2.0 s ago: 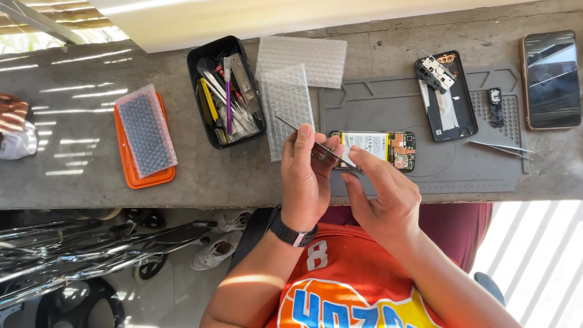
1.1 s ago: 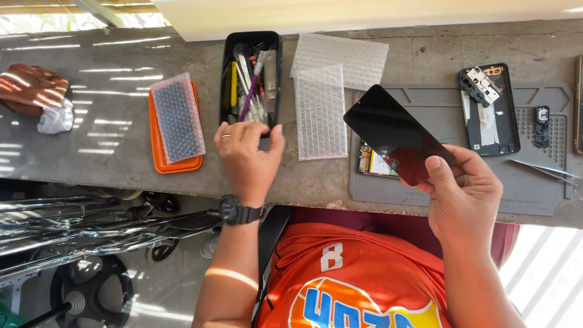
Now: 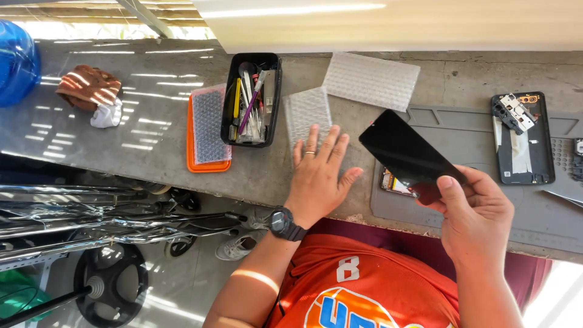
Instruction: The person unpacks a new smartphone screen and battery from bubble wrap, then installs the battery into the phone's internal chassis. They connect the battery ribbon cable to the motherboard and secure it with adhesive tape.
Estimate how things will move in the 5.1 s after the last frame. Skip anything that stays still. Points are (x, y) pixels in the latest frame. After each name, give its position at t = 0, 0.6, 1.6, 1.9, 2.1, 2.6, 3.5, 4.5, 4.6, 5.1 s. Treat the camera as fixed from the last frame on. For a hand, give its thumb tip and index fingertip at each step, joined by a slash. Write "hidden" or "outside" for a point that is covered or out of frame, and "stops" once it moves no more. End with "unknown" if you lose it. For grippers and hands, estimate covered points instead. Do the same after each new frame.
black smartphone screen: (412, 157) (419, 170) (422, 164) (425, 168) (428, 171) (422, 167) (408, 170) (325, 133) (325, 133) (358, 163)
bubble wrap sleeve: (309, 123) (303, 132) (303, 132) (303, 132) (303, 132) (303, 132) (303, 132) (342, 137) (346, 138) (330, 150)
left hand: (359, 169)/(346, 136) (407, 195)/(411, 147) (434, 199)/(432, 147) (427, 199)/(437, 139) (422, 197)/(439, 145) (417, 191)/(431, 143) (401, 193)/(421, 143) (344, 164)/(332, 98) (344, 164)/(332, 97) (362, 191)/(368, 130)
right hand: (446, 178)/(448, 171) (450, 174)/(444, 171) (445, 189)/(432, 165) (458, 194)/(448, 176) (464, 189)/(463, 179) (463, 190)/(458, 188) (466, 185)/(469, 184) (295, 177)/(296, 146) (305, 204)/(308, 155) (357, 216)/(376, 231)

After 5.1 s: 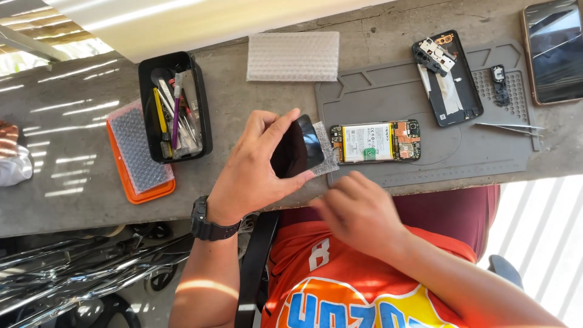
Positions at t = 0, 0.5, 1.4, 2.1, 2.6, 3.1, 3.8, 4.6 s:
black smartphone screen: (297, 148) (303, 152) (314, 152) (295, 150) stops
left hand: (310, 174)/(296, 111) (319, 183)/(310, 112) (323, 187)/(321, 124) (374, 173)/(386, 136) (385, 160)/(381, 154) (384, 158)/(380, 152) (387, 153)/(381, 148) (390, 154)/(390, 147)
right hand: (313, 201)/(335, 209) (340, 183)/(334, 150) (388, 150)/(385, 139) (411, 154)/(405, 142) (413, 153)/(411, 146) (405, 155)/(412, 135) (408, 157)/(406, 148) (394, 176)/(402, 152)

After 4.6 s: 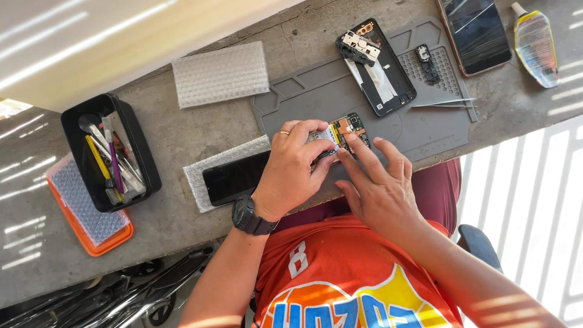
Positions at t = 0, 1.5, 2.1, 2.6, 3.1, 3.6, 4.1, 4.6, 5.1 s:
black smartphone screen: (239, 177) (266, 174) (271, 174) (274, 172) (245, 181) stops
left hand: (332, 157)/(331, 150) (281, 201)/(271, 151) (283, 195)/(275, 144) (284, 193)/(274, 142) (340, 188)/(337, 155) (338, 186)/(332, 157) (338, 185)/(330, 155) (340, 181)/(337, 151) (339, 182)/(339, 157)
right hand: (340, 179)/(342, 154) (338, 158)/(330, 148) (340, 151)/(335, 145) (341, 156)/(334, 146) (343, 158)/(334, 145) (372, 146)/(354, 138) (373, 148)/(353, 141) (367, 155)/(346, 150) (377, 145)/(346, 152)

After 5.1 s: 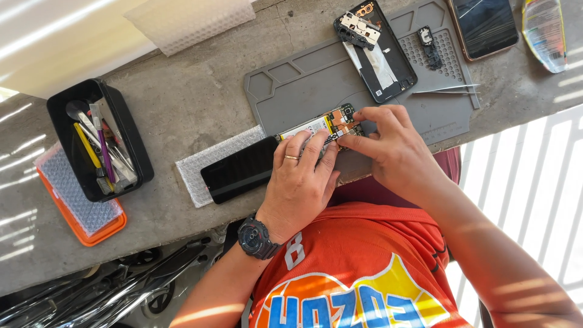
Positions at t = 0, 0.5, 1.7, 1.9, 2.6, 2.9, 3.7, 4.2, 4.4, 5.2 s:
left hand: (337, 171)/(337, 145) (342, 178)/(338, 145) (357, 180)/(334, 148) stops
right hand: (377, 132)/(345, 140) (372, 135)/(339, 140) (341, 136)/(340, 130) (337, 140)/(336, 134) (352, 139)/(340, 135) (362, 137)/(340, 137) (358, 133)/(340, 135) (361, 133)/(341, 138) stops

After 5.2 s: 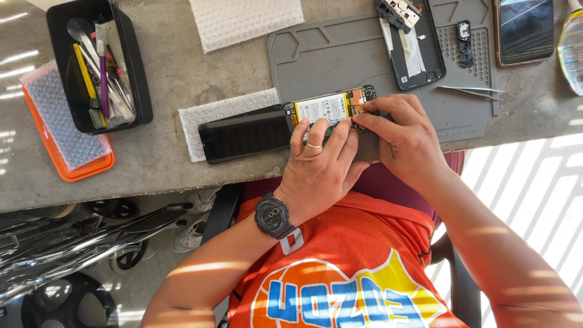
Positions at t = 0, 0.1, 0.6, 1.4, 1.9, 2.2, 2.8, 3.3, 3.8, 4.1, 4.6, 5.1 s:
left hand: (367, 164)/(356, 131) (365, 164)/(355, 132) (351, 157)/(348, 130) (346, 149)/(349, 120) (348, 151)/(348, 120) (349, 150)/(349, 119) (342, 147)/(348, 119) (342, 146)/(347, 120) (343, 146)/(345, 120) (343, 146)/(345, 121) (344, 145)/(346, 120) (348, 146)/(349, 120)
right hand: (382, 116)/(356, 120) (382, 115)/(356, 119) (376, 122)/(355, 124) (380, 120)/(359, 119) (378, 121)/(357, 121) (372, 124)/(357, 120) (371, 123)/(357, 122) (380, 122)/(358, 116) (369, 128)/(354, 120) (378, 124)/(359, 118) (373, 125)/(357, 125) (360, 120)/(364, 115)

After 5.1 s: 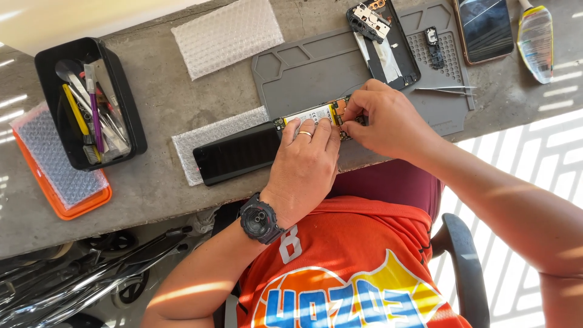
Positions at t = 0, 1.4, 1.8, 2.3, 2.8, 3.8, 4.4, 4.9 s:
left hand: (339, 153)/(337, 128) (340, 153)/(337, 129) (340, 154)/(337, 128) (341, 153)/(338, 127) (341, 155)/(338, 128) (306, 150)/(297, 119) (315, 149)/(308, 117) (314, 149)/(307, 115)
right hand: (348, 126)/(351, 122) (349, 124)/(348, 121) (347, 121)/(349, 118) (349, 122)/(349, 119) (350, 124)/(350, 121) (362, 144)/(347, 134) stops

